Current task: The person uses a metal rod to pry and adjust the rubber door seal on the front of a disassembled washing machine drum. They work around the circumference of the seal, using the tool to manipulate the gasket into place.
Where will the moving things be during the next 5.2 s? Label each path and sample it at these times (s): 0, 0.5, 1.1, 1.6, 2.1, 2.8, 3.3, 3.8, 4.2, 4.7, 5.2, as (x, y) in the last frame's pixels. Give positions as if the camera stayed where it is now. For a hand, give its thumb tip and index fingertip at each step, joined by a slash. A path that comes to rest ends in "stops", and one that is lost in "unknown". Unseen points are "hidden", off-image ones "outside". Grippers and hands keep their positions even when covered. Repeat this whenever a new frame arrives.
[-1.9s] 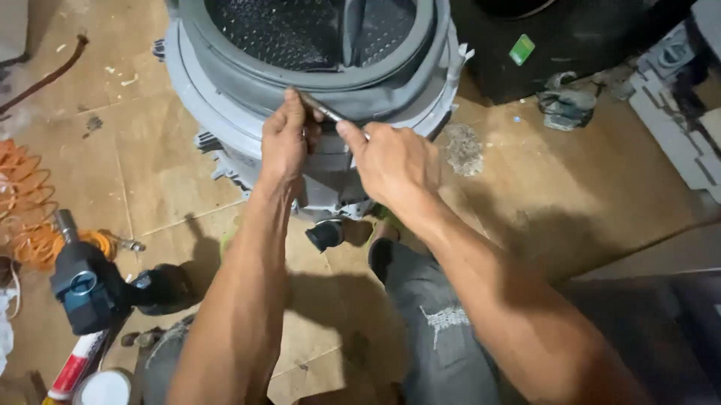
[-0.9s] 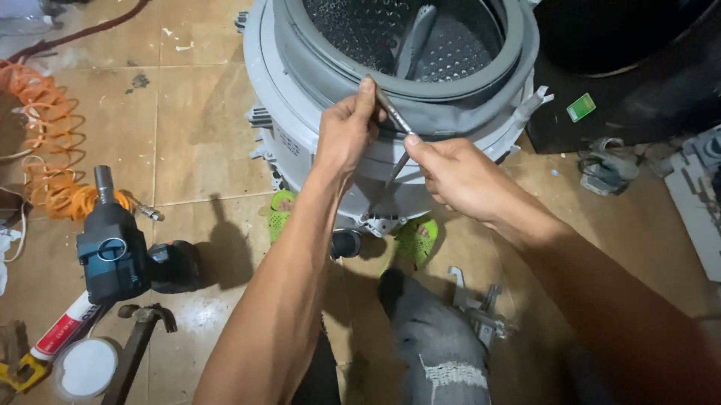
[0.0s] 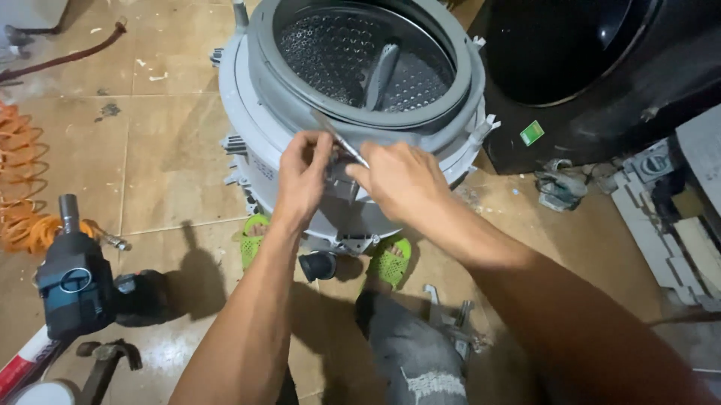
metal T-handle socket wrench: (351, 151) (430, 171) (392, 171) (371, 173) (365, 187) (372, 186) (360, 185) (354, 174) (350, 170) (432, 132) (485, 182)
left hand: (329, 136)/(332, 141) (326, 151)/(312, 144) (269, 126)/(264, 132) (346, 180)/(342, 155) (357, 208)/(348, 214) (350, 247)/(307, 141) (350, 224)/(294, 125) (347, 200)/(300, 126) (344, 190)/(299, 124) (372, 229)/(338, 172) (319, 225)/(317, 158)
right hand: (352, 172)/(374, 174) (430, 192)/(451, 203) (393, 189)/(412, 201) (379, 184)/(392, 180) (371, 195)/(391, 183) (374, 203)/(393, 175) (357, 195)/(389, 170) (351, 182)/(385, 164) (351, 175)/(385, 163) (410, 150)/(462, 138) (478, 189)/(516, 201)

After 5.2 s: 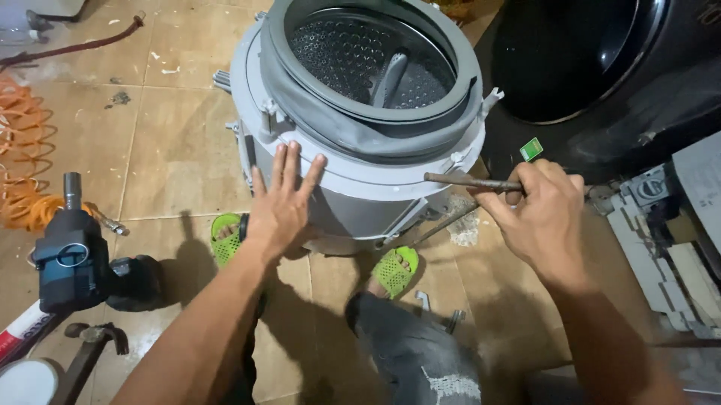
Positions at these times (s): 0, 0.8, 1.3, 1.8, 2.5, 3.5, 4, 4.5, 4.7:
metal T-handle socket wrench: (482, 185) (404, 182) (379, 183) (379, 187) (363, 163) (368, 178) (360, 175) (356, 163) (355, 160)
left hand: (318, 220)/(320, 153) (314, 182)/(312, 140) (385, 216)/(371, 165) (376, 194)/(371, 180) (341, 153)/(337, 169) (338, 182)/(356, 184) (345, 187)/(333, 172) (336, 164)/(320, 181) (338, 160)/(320, 183)
right hand: (474, 191)/(512, 204) (389, 188)/(429, 193) (377, 190)/(398, 171) (385, 181)/(403, 180) (365, 182)/(395, 180) (371, 182)/(404, 183) (365, 180)/(403, 179) (361, 164)/(398, 177) (362, 164)/(398, 177)

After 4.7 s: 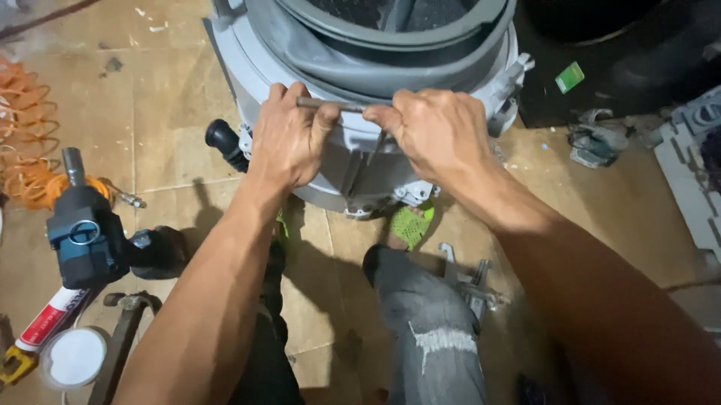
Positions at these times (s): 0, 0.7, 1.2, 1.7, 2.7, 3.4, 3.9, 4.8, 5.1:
metal T-handle socket wrench: (358, 108) (379, 119) (441, 119) (400, 119) (351, 140) (330, 137) (327, 131) (393, 106) (436, 121)
grey washing machine drum with rubber seal: (366, 63) (364, 48) (358, 56) (365, 59) (362, 63) stops
left hand: (337, 108)/(321, 138) (381, 163)/(343, 118) (348, 154)/(298, 97) (318, 152)/(274, 82) (323, 173)/(301, 103) (311, 149)/(313, 143) (303, 139)/(299, 151) (314, 169)/(272, 139) (316, 144)/(268, 131)
right hand: (367, 112)/(409, 126) (372, 136)/(411, 132) (445, 133)/(481, 144) (408, 133)/(442, 144) (365, 135)/(386, 133) (332, 141)/(364, 120) (320, 129)/(355, 121) (375, 123)/(418, 103) (429, 136)/(468, 130)

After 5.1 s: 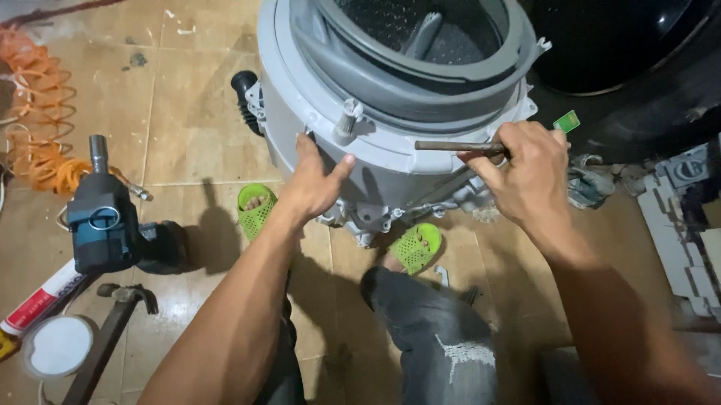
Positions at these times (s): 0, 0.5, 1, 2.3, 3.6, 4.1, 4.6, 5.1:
metal T-handle socket wrench: (467, 146) (453, 145) (412, 158) (407, 162) (388, 134) (389, 133) (415, 134) (463, 136)
grey washing machine drum with rubber seal: (394, 84) (402, 84) (401, 77) (417, 91) (417, 91) (417, 91) (406, 75) (401, 85)
left hand: (351, 154)/(302, 137) (320, 128)/(283, 117) (334, 109)/(309, 74) (396, 203)/(389, 177) (360, 126)/(366, 123) (371, 130)/(367, 128) (391, 179)/(367, 141) (361, 178)/(343, 132)
right hand: (459, 159)/(496, 158) (442, 153)/(476, 158) (400, 169)/(431, 150) (389, 148)/(420, 144) (387, 134)/(420, 137) (380, 132)/(420, 136) (418, 134)/(451, 140) (459, 137)/(489, 160)

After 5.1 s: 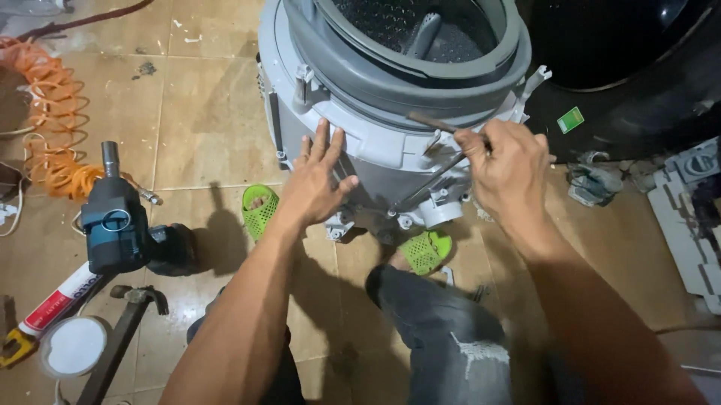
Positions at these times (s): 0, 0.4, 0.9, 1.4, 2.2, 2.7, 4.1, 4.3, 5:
metal T-handle socket wrench: (456, 133) (436, 141) (423, 133) (398, 133) (389, 137) (388, 131) (499, 158) (443, 169) (418, 163)
left hand: (358, 177)/(340, 132) (321, 151)/(321, 118) (397, 173)/(387, 132) (343, 149)/(322, 143) (344, 126)/(349, 128) (405, 205)/(392, 207) (365, 257)/(379, 228) (399, 204)/(390, 170) (380, 168)/(373, 140)
right hand: (452, 133)/(484, 156) (433, 143)/(463, 154) (422, 133)/(452, 148) (405, 132)/(434, 149) (384, 135)/(422, 150) (389, 129)/(431, 145) (517, 162)/(521, 187) (452, 168)/(478, 189) (425, 160)/(454, 185)

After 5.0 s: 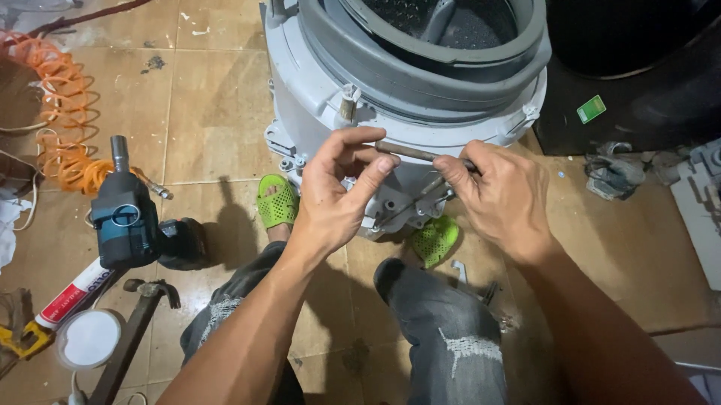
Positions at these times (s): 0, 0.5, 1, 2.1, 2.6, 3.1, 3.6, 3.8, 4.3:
metal T-handle socket wrench: (430, 156) (427, 158) (420, 159) (399, 199) (401, 187) (399, 180) (399, 173) (397, 176) (432, 190)
grey washing machine drum with rubber seal: (406, 81) (406, 81) (406, 81) (406, 81) (406, 81) (416, 70) (419, 73) (419, 65) (405, 77)
left hand: (389, 163)/(382, 132) (387, 160)/(379, 133) (386, 158)/(379, 141) (376, 230)/(360, 220) (372, 232)/(337, 177) (374, 213)/(345, 188) (398, 216)/(349, 191) (397, 222)/(355, 192) (379, 217)/(343, 192)
right hand: (438, 153)/(469, 179) (435, 152)/(466, 183) (433, 159)/(467, 176) (399, 201)/(431, 183) (403, 192)/(442, 172) (399, 188)/(440, 161) (393, 183)/(434, 154) (396, 188)/(436, 154) (432, 190)/(470, 169)

